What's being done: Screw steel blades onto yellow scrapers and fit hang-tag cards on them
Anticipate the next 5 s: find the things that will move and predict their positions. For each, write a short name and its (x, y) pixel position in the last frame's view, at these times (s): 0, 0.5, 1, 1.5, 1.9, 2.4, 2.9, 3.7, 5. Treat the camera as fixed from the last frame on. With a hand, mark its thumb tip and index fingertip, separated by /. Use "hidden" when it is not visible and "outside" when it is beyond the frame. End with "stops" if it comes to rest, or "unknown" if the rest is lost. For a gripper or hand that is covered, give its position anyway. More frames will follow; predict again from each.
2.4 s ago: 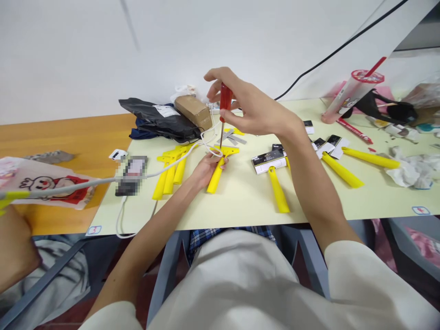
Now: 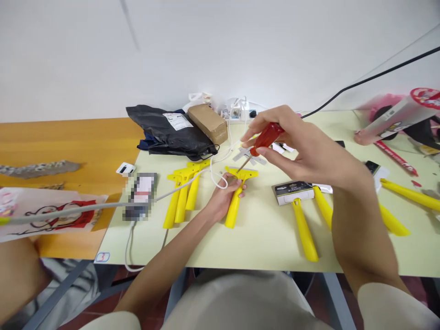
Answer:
red-handled screwdriver: (258, 147) (267, 141) (288, 128) (269, 141) (293, 134) (282, 140) (280, 147) (274, 151) (270, 151)
yellow scraper: (236, 197) (237, 196) (228, 187) (224, 187) (227, 188) (227, 190) stops
left hand: (245, 183)/(234, 178) (249, 186)/(238, 180) (233, 178)/(220, 172) (228, 176)/(216, 171) (232, 177)/(220, 170) (233, 177)/(222, 172) stops
right hand: (258, 157)/(247, 134) (261, 154)/(260, 130) (277, 132)/(291, 109) (259, 142)/(268, 125) (281, 139)/(299, 112) (269, 151)/(287, 120) (265, 158)/(287, 129) (262, 158)/(270, 133) (265, 153)/(255, 126)

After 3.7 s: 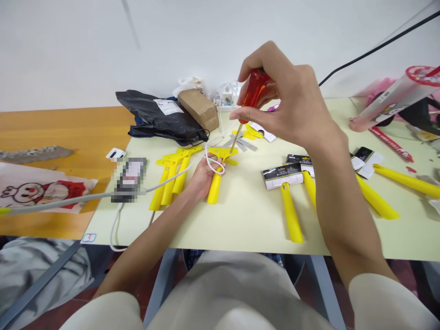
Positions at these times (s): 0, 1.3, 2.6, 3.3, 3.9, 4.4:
right hand: (234, 120)/(240, 91) (236, 115)/(224, 83) (242, 120)/(246, 101) (244, 119)/(245, 100) (238, 117)/(241, 97) (240, 125)/(244, 96)

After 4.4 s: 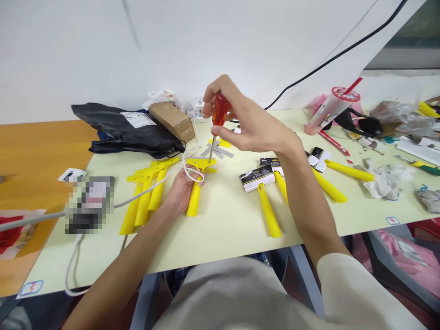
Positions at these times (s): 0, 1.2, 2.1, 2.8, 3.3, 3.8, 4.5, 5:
red-handled screwdriver: (217, 126) (212, 127) (211, 129) (254, 117) (249, 120) (235, 135) (231, 129) (241, 110)
yellow scraper: (196, 187) (195, 187) (195, 187) (201, 191) (209, 99) (148, 75) (189, 95) (207, 121)
black and white hang-tag card: hidden hidden hidden (247, 131) (243, 126) (216, 143) (207, 132) (205, 106)
left hand: (203, 173)/(193, 168) (202, 176)/(194, 168) (204, 175)/(195, 168) (211, 179)/(205, 167) (217, 70)/(195, 75) (120, 17)/(113, 31) (188, 57)/(173, 60) (203, 79)/(199, 94)
right hand: (209, 135)/(209, 111) (206, 132)/(198, 103) (199, 141)/(203, 110) (251, 131)/(257, 124) (253, 135)/(252, 128) (240, 146)/(244, 142) (231, 142)/(238, 139) (236, 116)/(237, 116)

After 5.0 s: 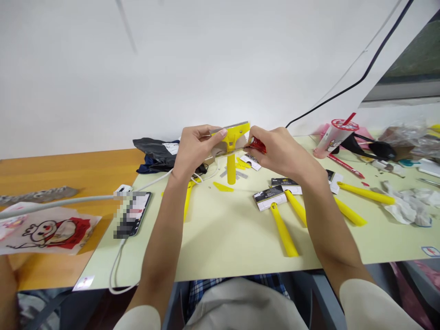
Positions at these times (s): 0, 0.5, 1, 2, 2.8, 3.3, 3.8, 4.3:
red-handled screwdriver: (254, 145) (265, 141) (288, 126) (295, 131) (301, 142) (248, 176) hidden hidden
yellow scraper: (232, 152) (233, 164) (250, 152) (248, 174) (265, 187) (253, 216) (254, 232) (285, 216)
black and white hang-tag card: (230, 143) (236, 144) (250, 128) (256, 135) (265, 158) (247, 192) (249, 202) (277, 188)
yellow scraper with hang-tag card: (280, 223) (280, 223) (280, 223) (280, 223) (280, 223) (280, 223) (278, 218) (302, 206)
left hand: (232, 130)/(226, 136) (235, 143)/(233, 142) (258, 146)/(247, 130) (250, 146)/(257, 155) (263, 172)/(279, 179) (255, 229)/(242, 206) (267, 270)/(269, 244) (295, 243)/(293, 223)
right hand: (251, 149)/(252, 149) (254, 149)/(258, 146) (267, 133)/(274, 127) (266, 150)/(261, 123) (273, 166)/(280, 156) (250, 191)/(247, 183) (279, 231)/(282, 222) (300, 218)/(303, 203)

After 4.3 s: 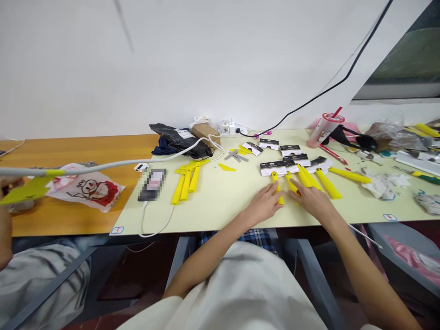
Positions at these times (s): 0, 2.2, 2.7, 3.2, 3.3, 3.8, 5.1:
yellow scraper: (277, 184) (273, 173) stops
yellow scraper: (186, 182) (231, 193) (232, 191) (232, 191) (233, 192) (238, 178) (241, 186)
steel blade: hidden (230, 155) (232, 153) (239, 162) (238, 168) (230, 158) (237, 163)
left hand: (284, 209)/(284, 194) (237, 182)/(230, 170) (230, 155)/(228, 154) (236, 164)/(235, 166) (235, 170)/(234, 171) (228, 160)/(226, 162) (232, 162)/(228, 168)

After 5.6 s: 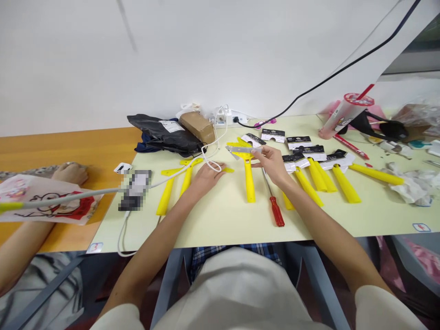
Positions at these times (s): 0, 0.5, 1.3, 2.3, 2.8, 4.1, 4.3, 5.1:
yellow scraper: (248, 174) (249, 178) (243, 194) (239, 194) (235, 193) (241, 194) (240, 194) (241, 187)
steel blade: (241, 149) (243, 153) (234, 167) hidden hidden hidden hidden hidden
yellow clamp plate: (227, 170) (224, 162) (226, 161) (233, 167) (235, 167) (234, 170) (234, 170) (234, 162)
left hand: (226, 173)/(228, 168) (223, 168)/(226, 163) (225, 162)/(215, 163) (235, 172)/(231, 165) (231, 167)/(230, 164) (233, 174)/(234, 166) (233, 174)/(234, 166) (232, 164)/(230, 165)
right hand: (249, 148)/(253, 152) (249, 153)/(254, 159) (238, 167)/(241, 169) (240, 165)/(240, 168) (241, 169)/(239, 167) (239, 174)/(240, 165) (239, 174)/(239, 166) (244, 162)/(245, 158)

